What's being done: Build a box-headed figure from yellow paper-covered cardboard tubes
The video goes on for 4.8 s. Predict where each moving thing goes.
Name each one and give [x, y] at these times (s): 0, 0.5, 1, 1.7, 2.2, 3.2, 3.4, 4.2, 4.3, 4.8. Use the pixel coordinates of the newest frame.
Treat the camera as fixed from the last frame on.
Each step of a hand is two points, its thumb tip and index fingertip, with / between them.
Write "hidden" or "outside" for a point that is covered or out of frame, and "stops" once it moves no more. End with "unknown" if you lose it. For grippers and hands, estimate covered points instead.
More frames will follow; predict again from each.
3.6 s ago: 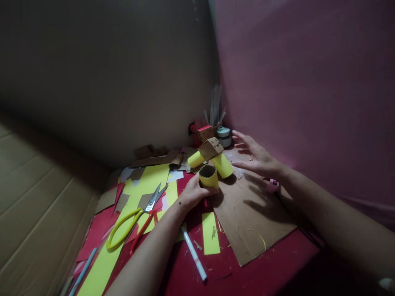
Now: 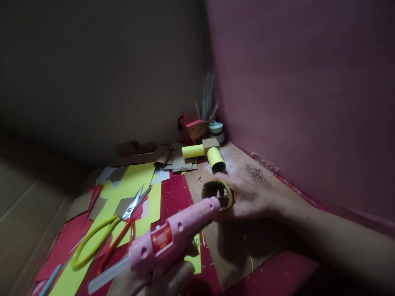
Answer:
short yellow-covered cardboard tube: [218, 194] [220, 196] [220, 198] [221, 202] [221, 202] [220, 198] [220, 196] [222, 187] stops
pink hot glue gun: hidden hidden [175, 235] [171, 233] [171, 232] [167, 227] [167, 226] [169, 225] stops
right hand: [217, 222]/[208, 197] [219, 224]/[206, 198] [219, 223]/[207, 199] [219, 227]/[207, 202] [220, 226]/[208, 201] [219, 223]/[208, 198] [219, 219]/[208, 194] [221, 205]/[212, 186] [221, 204]/[212, 186] [221, 204]/[212, 189]

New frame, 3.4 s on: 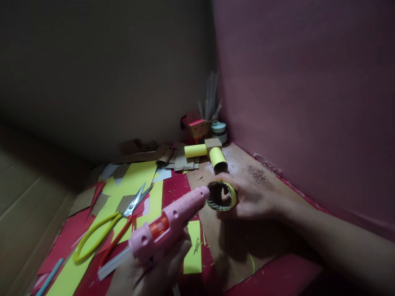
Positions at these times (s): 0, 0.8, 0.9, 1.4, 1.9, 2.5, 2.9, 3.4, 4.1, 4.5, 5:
short yellow-covered cardboard tube: [222, 196] [224, 187] [224, 187] [223, 188] [223, 187] [224, 183] stops
pink hot glue gun: [168, 224] [170, 223] [170, 222] [173, 223] [175, 223] stops
left hand: [184, 245]/[187, 199] [190, 233]/[194, 194] [189, 231]/[194, 195] [147, 215]/[189, 198] [184, 221]/[198, 199] [187, 219]/[202, 200] [200, 229]/[208, 203] [204, 229]/[213, 204] [200, 229]/[206, 202] [201, 232]/[205, 207] [187, 229]/[205, 202]
right hand: [221, 219]/[210, 193] [223, 205]/[214, 186] [223, 204]/[214, 185] [222, 204]/[214, 189] [222, 204]/[214, 186] [222, 199]/[215, 180] [221, 197]/[215, 178] [221, 194]/[215, 176] [223, 197]/[215, 177] stops

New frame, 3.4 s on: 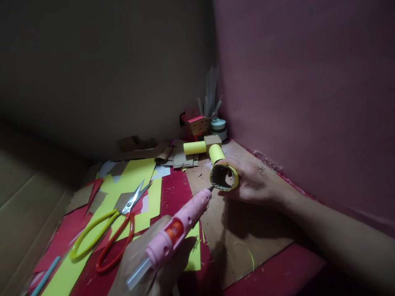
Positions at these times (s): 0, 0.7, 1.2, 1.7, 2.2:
left hand: [204, 228]/[213, 202] [200, 228]/[206, 200] [201, 231]/[205, 206] [187, 228]/[205, 200] [210, 240]/[211, 207]

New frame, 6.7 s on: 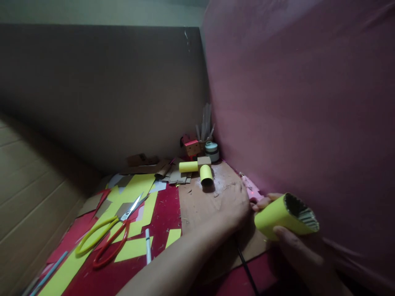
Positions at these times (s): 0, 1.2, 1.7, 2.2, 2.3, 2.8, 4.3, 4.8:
short yellow-covered cardboard tube: [285, 219] [201, 221] [157, 222] [157, 219] [158, 219] [165, 224] [157, 226] [154, 226]
cardboard box figure with yellow tubes: [203, 166] [203, 166] [206, 167] [208, 167] [209, 167] [210, 167] [192, 190] [191, 190]
pink hot glue gun: [251, 190] [245, 204] stops
left hand: [258, 200]/[253, 190] [210, 239]/[212, 213] [161, 236]/[164, 221] [160, 228]/[163, 218] [162, 229]/[165, 218] [169, 237]/[172, 220] [160, 235]/[166, 218] [158, 233]/[162, 219]
right hand: [270, 222]/[264, 200] [214, 256]/[202, 190] unknown

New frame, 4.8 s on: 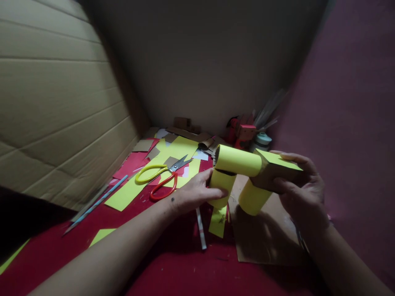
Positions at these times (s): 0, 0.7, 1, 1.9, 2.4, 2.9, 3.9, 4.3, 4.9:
short yellow-covered cardboard tube: [220, 187] [221, 188] [226, 189] [242, 178] stops
cardboard box figure with yellow tubes: [267, 170] [268, 173] [273, 174] [283, 166] [284, 165] [284, 165] [280, 167] stops
left hand: [227, 195]/[227, 184] [227, 196]/[227, 184] [233, 199]/[232, 184] [247, 184]/[249, 168] [248, 187]/[249, 173] [252, 187]/[250, 169] [243, 184]/[233, 151] [243, 180]/[239, 160] [243, 173]/[240, 160]
right hand: [272, 178]/[285, 159] [270, 182]/[280, 164] [274, 184]/[284, 166] [283, 178]/[286, 157] [279, 177]/[283, 157] [268, 168]/[263, 143] [278, 173]/[302, 130] [275, 179]/[297, 146] [269, 181]/[285, 150]

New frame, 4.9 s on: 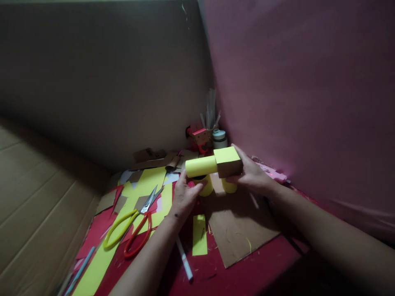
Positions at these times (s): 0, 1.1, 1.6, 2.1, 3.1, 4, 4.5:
short yellow-covered cardboard tube: [204, 185] [204, 188] [221, 203] [216, 203] [218, 198] [221, 199] [215, 198]
cardboard box figure with yellow tubes: [224, 164] [220, 159] [227, 164] [216, 167] [218, 162] stops
left hand: [205, 181]/[199, 170] [206, 187]/[197, 173] [208, 209]/[215, 195] [216, 209]/[208, 182] [219, 197]/[222, 175] [212, 195]/[221, 175] [220, 197]/[220, 174]
right hand: [226, 178]/[227, 144] [226, 171]/[237, 142] [224, 176]/[235, 142] [218, 174]/[221, 147] [216, 199]/[216, 184] unknown

